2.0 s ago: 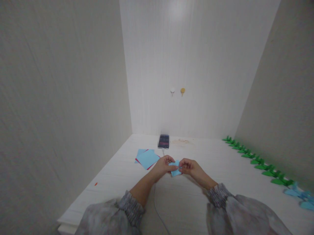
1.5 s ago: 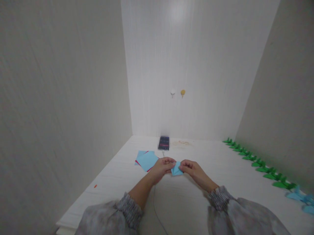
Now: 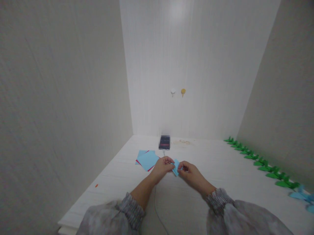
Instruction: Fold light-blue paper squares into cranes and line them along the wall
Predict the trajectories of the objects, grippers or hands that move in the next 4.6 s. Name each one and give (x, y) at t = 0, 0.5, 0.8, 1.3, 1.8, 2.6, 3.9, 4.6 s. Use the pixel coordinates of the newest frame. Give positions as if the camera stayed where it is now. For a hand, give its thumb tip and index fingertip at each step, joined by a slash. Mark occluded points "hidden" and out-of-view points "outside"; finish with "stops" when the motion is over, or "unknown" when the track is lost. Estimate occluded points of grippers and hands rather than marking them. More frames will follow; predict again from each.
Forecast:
right hand: (179, 171)/(179, 171) (180, 172)/(179, 172) (180, 171)/(180, 172) (179, 170)/(179, 171) (180, 169)/(180, 171) (180, 168)/(179, 168) (180, 166)/(178, 165) (183, 162)/(182, 160)

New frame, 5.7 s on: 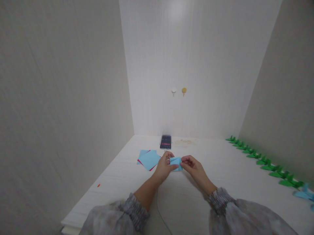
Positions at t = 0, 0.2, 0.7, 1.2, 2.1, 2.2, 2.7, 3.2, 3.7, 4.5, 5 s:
left hand: (179, 167)/(173, 158) (178, 166)/(172, 157) (178, 165)/(171, 156) (179, 166)/(172, 156) (177, 163)/(174, 157) (177, 164)/(174, 158) (178, 168)/(177, 158) (180, 168)/(178, 157) (177, 162)/(177, 156) (176, 158)/(174, 154) (178, 161)/(175, 154)
right hand: (181, 163)/(182, 162) (181, 164)/(182, 162) (181, 164)/(181, 162) (181, 163)/(180, 165) (180, 167)/(179, 166) (181, 166)/(180, 166) (181, 167)/(178, 165) (179, 168)/(176, 165) (180, 167)/(177, 164) (180, 166)/(177, 164) (179, 167)/(178, 166)

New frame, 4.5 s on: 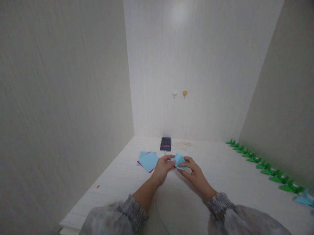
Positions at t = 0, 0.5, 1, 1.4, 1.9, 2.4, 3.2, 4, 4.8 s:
partly folded light-blue paper: (179, 161) (178, 162) (178, 168) (177, 165) (177, 163) (178, 163) (179, 165) (179, 170) (178, 172)
left hand: (176, 161)/(175, 157) (178, 164)/(175, 157) (181, 170)/(181, 165) (179, 164)/(176, 165) (180, 168)/(176, 164) (181, 169)/(175, 165) (180, 168)/(175, 167) (178, 163)/(179, 166) (179, 164)/(176, 171)
right hand: (180, 170)/(178, 167) (180, 171)/(178, 169) (179, 173)/(180, 175) (179, 172)/(180, 171) (181, 168)/(181, 168) (182, 167)/(181, 169) (183, 167)/(183, 157) (182, 169)/(180, 162) (182, 167)/(179, 171)

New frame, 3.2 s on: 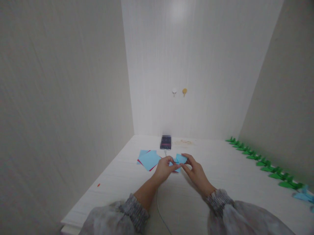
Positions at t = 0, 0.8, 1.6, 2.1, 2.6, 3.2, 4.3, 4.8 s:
partly folded light-blue paper: (179, 162) (178, 167) (178, 169) (179, 172) (178, 172) (179, 170) (180, 174) (180, 174)
left hand: (180, 165)/(175, 164) (177, 160)/(179, 164) (178, 162)/(175, 168) (179, 163)/(176, 170) (179, 163)/(177, 170) (184, 172)/(181, 170) (185, 176)/(182, 175) (183, 175)/(179, 176)
right hand: (183, 164)/(182, 155) (182, 166)/(179, 160) (182, 164)/(178, 168) (181, 166)/(179, 166) (181, 165)/(178, 166) (182, 163)/(181, 166) (183, 162)/(183, 167) (185, 161)/(183, 164)

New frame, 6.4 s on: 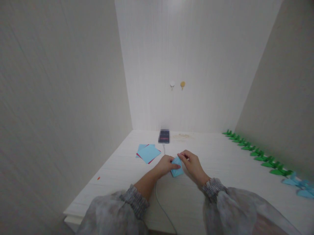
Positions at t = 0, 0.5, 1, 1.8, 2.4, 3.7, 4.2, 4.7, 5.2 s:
partly folded light-blue paper: (177, 167) (175, 163) (177, 163) (176, 167) (175, 166) (176, 165) (178, 162) (174, 160) (176, 157)
left hand: (181, 167)/(176, 168) (179, 164)/(174, 166) (181, 164)/(175, 165) (180, 169)/(175, 168) (180, 169)/(176, 168) (181, 165)/(176, 167) (183, 162)/(177, 165) (179, 159)/(177, 159) (173, 150)/(176, 154)

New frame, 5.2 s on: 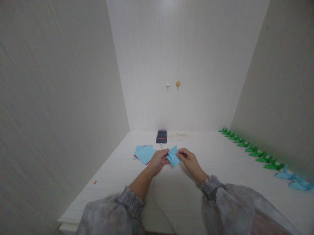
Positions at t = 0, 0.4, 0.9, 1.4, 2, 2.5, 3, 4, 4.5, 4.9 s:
partly folded light-blue paper: (173, 157) (175, 159) (176, 159) (176, 159) (175, 157) (174, 158) (174, 161) (173, 165) (173, 166) (172, 170)
left hand: (170, 150)/(173, 153) (173, 153)/(179, 154) (173, 153)/(178, 153) (174, 154)/(177, 153) (173, 153)/(175, 152) (174, 155)/(173, 152) (174, 157)/(172, 155) (176, 164)/(173, 160) (177, 168)/(176, 162) (176, 170)/(175, 164)

